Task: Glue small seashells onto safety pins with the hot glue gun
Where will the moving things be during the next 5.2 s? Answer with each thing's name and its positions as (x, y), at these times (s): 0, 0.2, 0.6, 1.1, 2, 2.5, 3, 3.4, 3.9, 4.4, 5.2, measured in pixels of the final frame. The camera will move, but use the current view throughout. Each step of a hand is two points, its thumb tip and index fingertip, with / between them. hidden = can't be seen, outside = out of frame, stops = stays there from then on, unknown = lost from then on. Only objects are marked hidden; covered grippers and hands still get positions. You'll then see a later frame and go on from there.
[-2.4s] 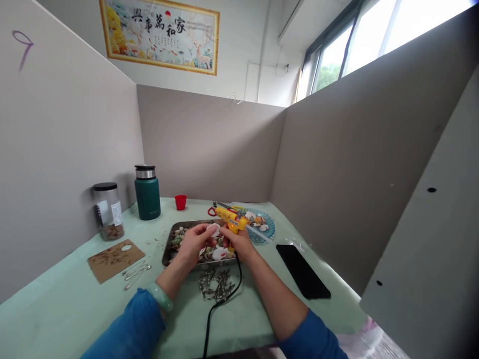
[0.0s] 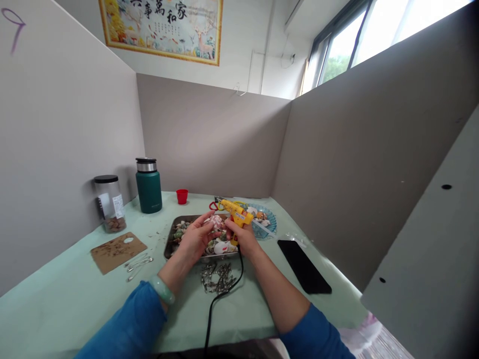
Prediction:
yellow hot glue gun: (238, 213) (238, 213) (239, 213) (236, 214) (236, 214) (236, 214) (232, 218) stops
pale pink seashell with safety pin: (216, 221) (217, 223) (219, 221) (215, 221) (215, 222) (212, 220) (200, 214) stops
left hand: (217, 222)/(216, 213) (217, 223)/(218, 217) (220, 223)/(225, 221) (220, 223)/(221, 222) (220, 221)/(221, 223) (217, 219)/(217, 219) (206, 212)/(207, 212) (204, 211)/(202, 210) stops
right hand: (226, 221)/(228, 225) (226, 222)/(228, 226) (226, 221)/(228, 226) (224, 223)/(226, 226) (223, 222)/(227, 226) (224, 222)/(226, 226) (222, 226)/(222, 234) (220, 229)/(221, 234) stops

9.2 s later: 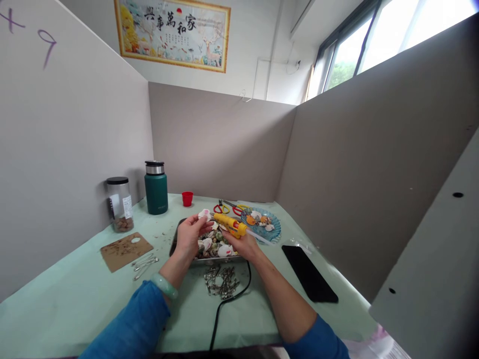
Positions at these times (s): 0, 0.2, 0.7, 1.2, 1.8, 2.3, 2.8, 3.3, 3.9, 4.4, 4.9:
yellow hot glue gun: (232, 225) (232, 225) (233, 224) (228, 229) (221, 239) stops
pale pink seashell with safety pin: (204, 215) (204, 215) (205, 215) (195, 210) (207, 212) (215, 219) stops
left hand: (209, 217)/(206, 215) (208, 217)/(204, 215) (209, 216)/(206, 215) (199, 209)/(197, 209) (211, 213)/(209, 211) (218, 219)/(217, 220) (220, 220)/(219, 221) stops
right hand: (224, 233)/(222, 229) (224, 233)/(222, 229) (225, 232)/(224, 233) (222, 235)/(227, 234) (219, 221)/(220, 218) (225, 218)/(226, 224) (227, 220)/(227, 226) stops

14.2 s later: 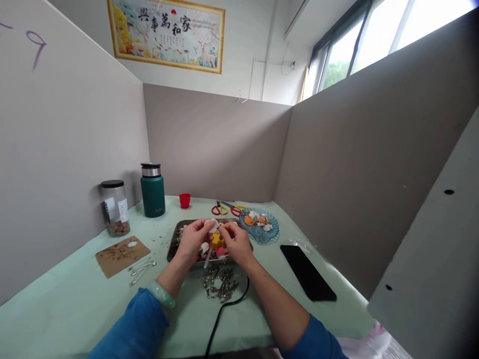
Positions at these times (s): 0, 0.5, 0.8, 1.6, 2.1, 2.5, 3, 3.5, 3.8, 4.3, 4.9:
right hand: (221, 228)/(221, 235) (224, 228)/(222, 226) (225, 228)/(223, 229) (226, 227)/(224, 229) (226, 227)/(224, 229) (227, 225)/(225, 225) (228, 224)/(226, 226) (227, 225)/(224, 226) (223, 227)/(223, 227) (224, 227)/(222, 229) (224, 229)/(222, 224)

